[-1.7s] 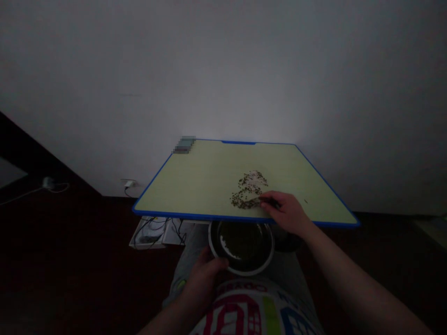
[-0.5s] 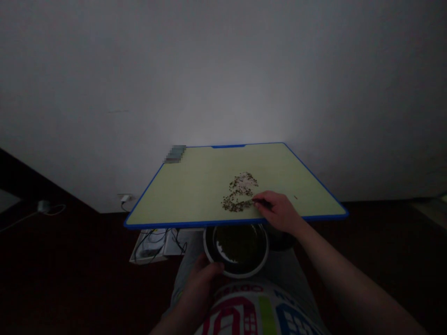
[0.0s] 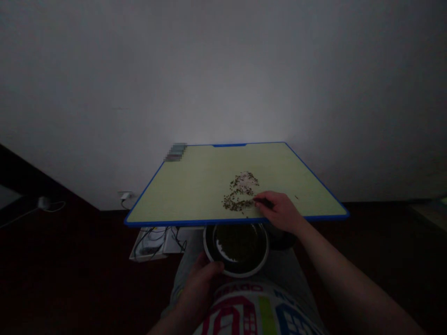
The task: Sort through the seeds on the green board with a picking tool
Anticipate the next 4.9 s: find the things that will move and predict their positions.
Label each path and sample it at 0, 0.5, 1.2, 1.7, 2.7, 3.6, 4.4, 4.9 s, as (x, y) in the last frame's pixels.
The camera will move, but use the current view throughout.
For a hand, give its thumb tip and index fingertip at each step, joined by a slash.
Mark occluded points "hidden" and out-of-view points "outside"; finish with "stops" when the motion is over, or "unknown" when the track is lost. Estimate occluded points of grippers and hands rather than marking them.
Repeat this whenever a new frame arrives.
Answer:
small clear plastic picking tool: (250, 202) (249, 204) (259, 194) (263, 194) (262, 196) (260, 193) (259, 194) (259, 199)
left hand: (224, 265)/(219, 238) (224, 264)/(218, 239) (225, 265)/(221, 240) (226, 268)/(226, 245) (226, 264)/(226, 241) (228, 267)/(226, 243) (228, 267)/(223, 240) (230, 268)/(224, 238)
right hand: (258, 204)/(253, 201) (258, 207)/(251, 204) (264, 195)/(261, 193) (272, 193)/(268, 193) (272, 196)/(268, 196) (268, 195)/(263, 194) (268, 197)/(262, 195) (268, 200)/(262, 198)

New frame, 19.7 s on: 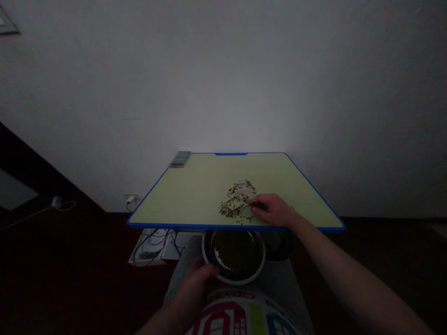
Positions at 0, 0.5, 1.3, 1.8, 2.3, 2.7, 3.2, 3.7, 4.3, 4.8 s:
small clear plastic picking tool: (246, 207) (242, 207) (240, 210) (257, 208) (239, 219) (252, 200) (246, 208) (252, 199) stops
right hand: (254, 209)/(248, 207) (250, 210)/(244, 207) (249, 212)/(243, 209) (264, 209)/(260, 205) (246, 218)/(241, 216) (258, 201)/(255, 199) (255, 210)/(250, 209) (259, 202)/(254, 199) stops

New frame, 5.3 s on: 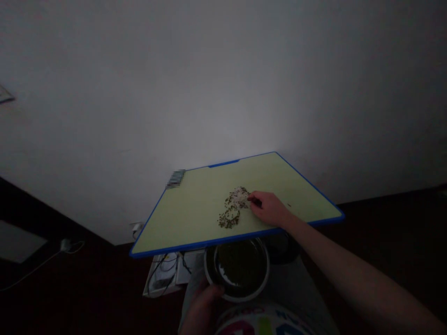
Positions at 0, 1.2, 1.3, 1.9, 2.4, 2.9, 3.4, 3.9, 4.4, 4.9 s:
metal bowl of green beans: (237, 268) (240, 269) (239, 267) (244, 267) (246, 270) stops
small clear plastic picking tool: (245, 201) (244, 203) (244, 203) (247, 205) (246, 207) (244, 210) (244, 214) (242, 216) (243, 219) (243, 225)
left hand: (224, 287)/(225, 262) (226, 289)/(227, 262) (225, 288)/(226, 262) (229, 289)/(232, 262) (231, 293)/(231, 265) stops
right hand: (252, 204)/(247, 202) (252, 206)/(245, 205) (252, 206)/(246, 205) (256, 208)/(251, 207) (254, 208)/(249, 209) (254, 212)/(248, 211) (254, 214)/(248, 214) (251, 216)/(246, 214) (252, 218)/(246, 217) (251, 225)/(245, 222)

